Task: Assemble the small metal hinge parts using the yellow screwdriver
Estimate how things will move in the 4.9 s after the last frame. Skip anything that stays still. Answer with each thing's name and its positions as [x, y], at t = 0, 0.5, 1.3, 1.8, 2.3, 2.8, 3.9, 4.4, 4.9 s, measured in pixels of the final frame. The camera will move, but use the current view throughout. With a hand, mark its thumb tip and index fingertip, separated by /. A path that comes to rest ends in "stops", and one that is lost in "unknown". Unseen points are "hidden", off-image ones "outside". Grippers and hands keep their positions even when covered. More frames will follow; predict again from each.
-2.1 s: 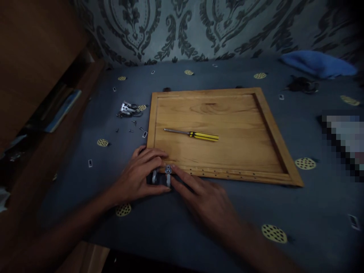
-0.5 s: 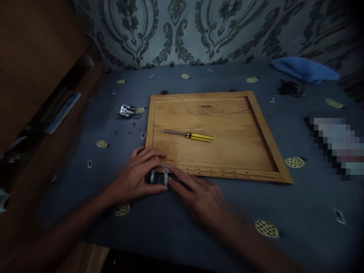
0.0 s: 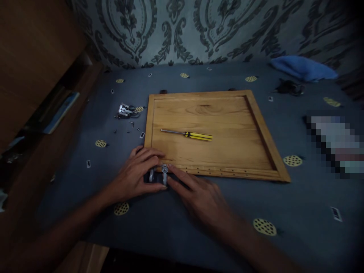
left hand: [167, 186]/[163, 169] [168, 189]/[163, 166] [118, 137]/[130, 130] [115, 136]/[126, 136] [114, 142]/[124, 144] [130, 142]/[129, 144] [129, 139]/[127, 143] [140, 143]/[138, 145] [144, 147]/[143, 149]

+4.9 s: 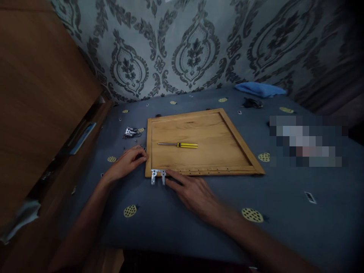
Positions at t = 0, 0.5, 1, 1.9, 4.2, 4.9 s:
left hand: [146, 157]/[146, 160] [159, 164]/[156, 168] [163, 168]/[161, 172] [167, 168]/[164, 171] [167, 189]/[164, 166] [167, 188]/[164, 168]

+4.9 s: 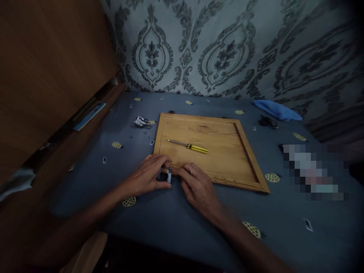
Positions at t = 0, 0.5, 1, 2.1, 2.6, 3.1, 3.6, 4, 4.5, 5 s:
yellow screwdriver: [189, 146] [189, 146] [189, 146] [198, 150] [189, 154] [188, 155] [187, 155] [181, 152] [180, 150] [185, 152]
right hand: [185, 177]/[169, 170] [187, 181]/[173, 180] unknown

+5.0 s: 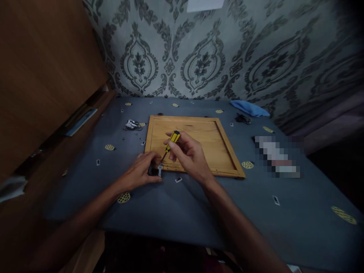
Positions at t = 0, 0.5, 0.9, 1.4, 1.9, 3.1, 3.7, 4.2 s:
right hand: [165, 141]/[165, 138] [164, 144]/[168, 143] [162, 146]/[169, 146] [162, 146]/[169, 148] [166, 143]/[176, 147] [161, 147]/[173, 151] [163, 145]/[171, 149] [170, 142]/[180, 148]

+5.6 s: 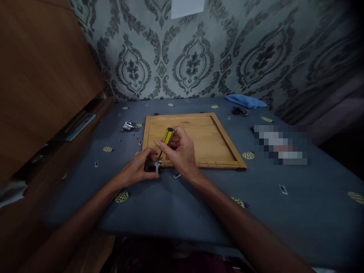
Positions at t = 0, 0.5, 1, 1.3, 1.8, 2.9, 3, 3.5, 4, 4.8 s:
right hand: [155, 141]/[167, 140] [157, 139]/[163, 141] [152, 144]/[163, 145] [153, 143]/[164, 145] [154, 142]/[165, 143] [153, 140]/[163, 138] [155, 138]/[162, 137] [156, 142]/[165, 143] [156, 140]/[160, 142] [158, 138]/[166, 142]

